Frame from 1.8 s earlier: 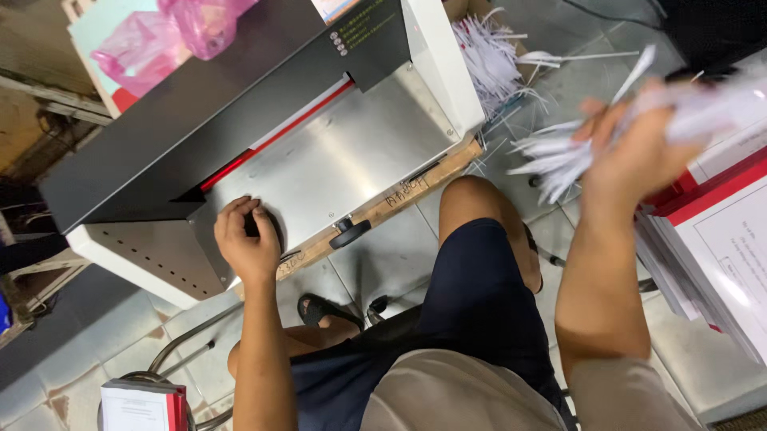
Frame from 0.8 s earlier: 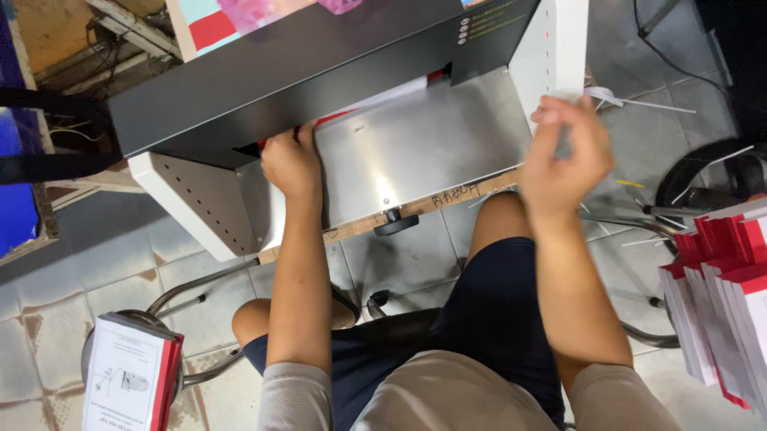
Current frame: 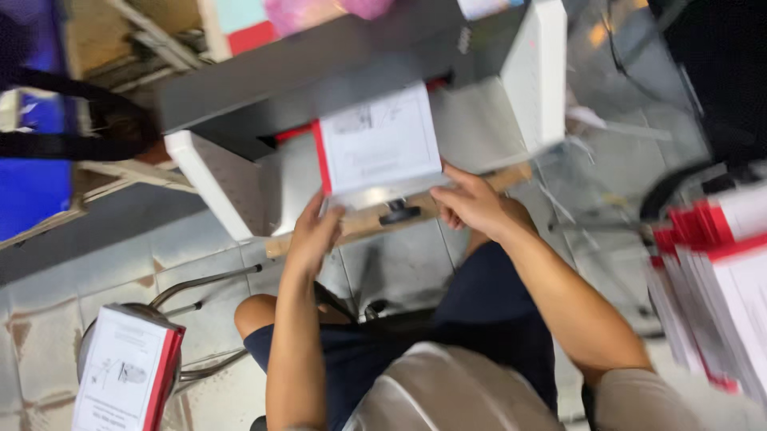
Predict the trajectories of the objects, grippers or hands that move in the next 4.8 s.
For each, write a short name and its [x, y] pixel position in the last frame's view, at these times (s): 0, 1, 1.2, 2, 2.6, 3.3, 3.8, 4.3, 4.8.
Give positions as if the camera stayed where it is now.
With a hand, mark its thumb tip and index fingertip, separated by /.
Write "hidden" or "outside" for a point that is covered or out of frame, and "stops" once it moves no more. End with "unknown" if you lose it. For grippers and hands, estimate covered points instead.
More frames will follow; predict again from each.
stack of white booklets with red spines: [378, 141] outside outside hidden hidden hidden hidden hidden hidden
stack of white booklets with red spines: [127, 371] [127, 371] [127, 371] [127, 371] [75, 377] [275, 240] [401, 106] [474, 110] [612, 219]
left hand: [338, 208]/[329, 188] outside/[764, 356] outside outside outside [177, 324]/[116, 311] [311, 154]/[249, 114] [362, 187]/[334, 146] [324, 152]/[305, 126]
right hand: [436, 191]/[436, 162] outside outside [372, 264]/[350, 246] [208, 346]/[188, 342] [336, 259]/[337, 242] [436, 126]/[431, 91] [503, 158]/[528, 135] [704, 220]/[663, 180]

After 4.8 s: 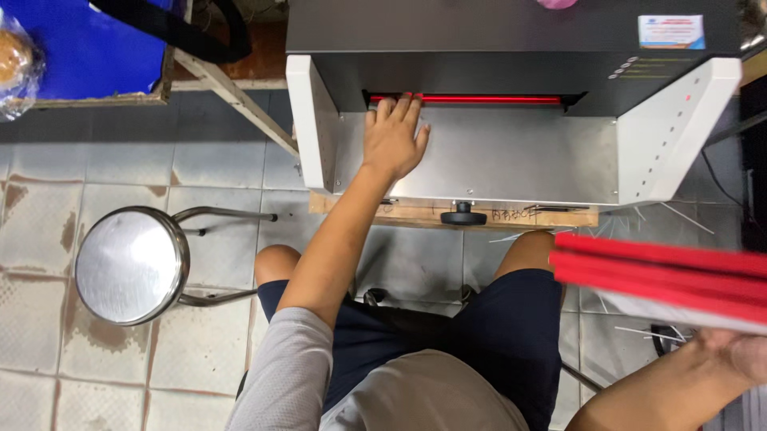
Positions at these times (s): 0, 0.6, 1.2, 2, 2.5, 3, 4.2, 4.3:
stack of white booklets with red spines: [665, 285] [666, 312] [658, 301] [521, 105] [469, 199] [480, 188] [495, 136] [496, 126]
left hand: [425, 127]/[415, 95] [393, 208]/[398, 189] [439, 277]/[444, 249] [460, 154]/[437, 106] [439, 251]/[424, 225] [445, 216]/[448, 213] [456, 180]/[448, 141] [458, 162]/[449, 125]
right hand: outside/[747, 267] outside/[765, 289] outside/[753, 285] [531, 164]/[544, 133] [523, 251]/[532, 223] [540, 201]/[534, 196] [544, 183]/[569, 149] [546, 167]/[571, 138]

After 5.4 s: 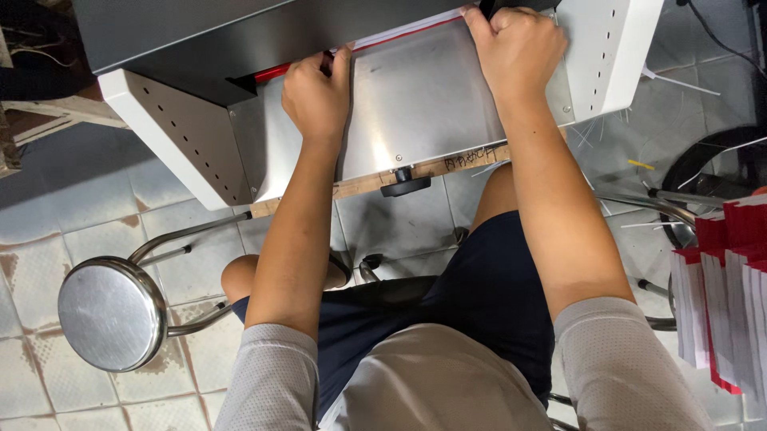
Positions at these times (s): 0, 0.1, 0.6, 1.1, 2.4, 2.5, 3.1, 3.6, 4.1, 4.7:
stack of white booklets with red spines: [405, 30] [403, 31] [390, 32] [377, 35] [390, 39] stops
left hand: [351, 47]/[334, 77] [347, 48]/[332, 75] [364, 45]/[332, 72] [359, 50]/[325, 55] [296, 203]/[221, 208] stops
right hand: [463, 15]/[500, 46] [466, 11]/[501, 47] [461, 16]/[496, 41] [464, 31]/[487, 37] [514, 144]/[606, 125] stops

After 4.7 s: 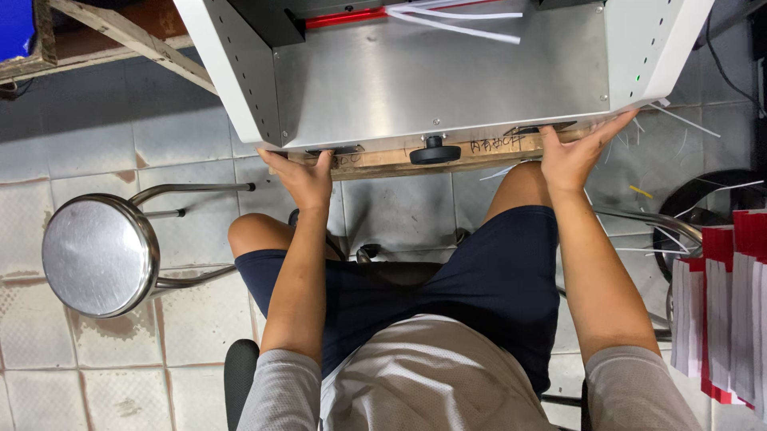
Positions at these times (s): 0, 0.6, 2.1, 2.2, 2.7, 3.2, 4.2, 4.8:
bunch of white paper trimmings: [453, 17] [453, 17] [453, 17] [453, 17] [453, 17] [453, 17] [496, 91] outside
left hand: [329, 151]/[258, 145] [328, 152]/[258, 144] [331, 155]/[270, 141] [331, 155]/[270, 141] [332, 155]/[272, 141] [332, 156]/[270, 138] [330, 199]/[289, 173] [376, 91]/[362, 74]
right hand: [543, 130]/[634, 115] [541, 131]/[629, 116] [544, 133]/[624, 102] [543, 132]/[622, 101] [544, 134]/[622, 97] [571, 140]/[647, 112] [460, 140]/[464, 94] outside

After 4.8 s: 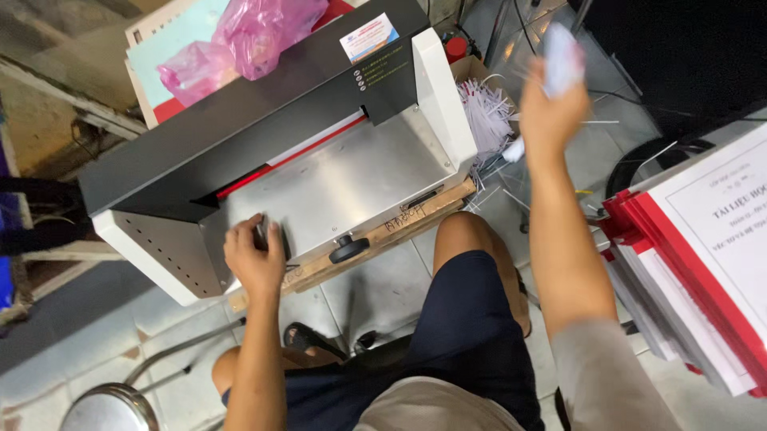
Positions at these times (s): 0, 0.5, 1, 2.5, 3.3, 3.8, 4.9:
stack of white booklets with red spines: [314, 139] [322, 131] [297, 151] [326, 275] [324, 182] [324, 187] [319, 138]
left hand: [269, 224]/[253, 216] [283, 157]/[263, 175] [248, 177]/[237, 191] [275, 328]/[273, 302] [310, 278]/[274, 256] [324, 268]/[285, 236] [286, 160]/[270, 172]
right hand: [536, 70]/[551, 63] [488, 112]/[472, 125] [334, 150]/[342, 127] [429, 232]/[406, 243] [360, 237]/[359, 238] [391, 218]/[395, 192] [361, 124]/[384, 129]

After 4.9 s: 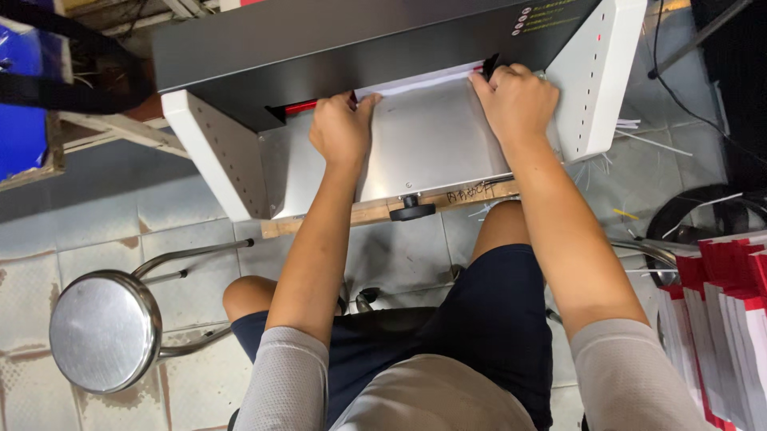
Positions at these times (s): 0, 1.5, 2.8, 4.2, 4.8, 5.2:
stack of white booklets with red spines: [417, 81] [396, 76] hidden [377, 79] [381, 83] hidden
left hand: [380, 98]/[356, 107] [377, 78]/[357, 104] [379, 78]/[353, 97] [383, 80]/[353, 106] [374, 121]/[335, 97] [319, 222]/[249, 212]
right hand: [473, 78]/[497, 91] [446, 86]/[468, 58] [413, 231]/[399, 212] [438, 199]/[393, 212] [539, 186]/[581, 174] [514, 174]/[598, 152]

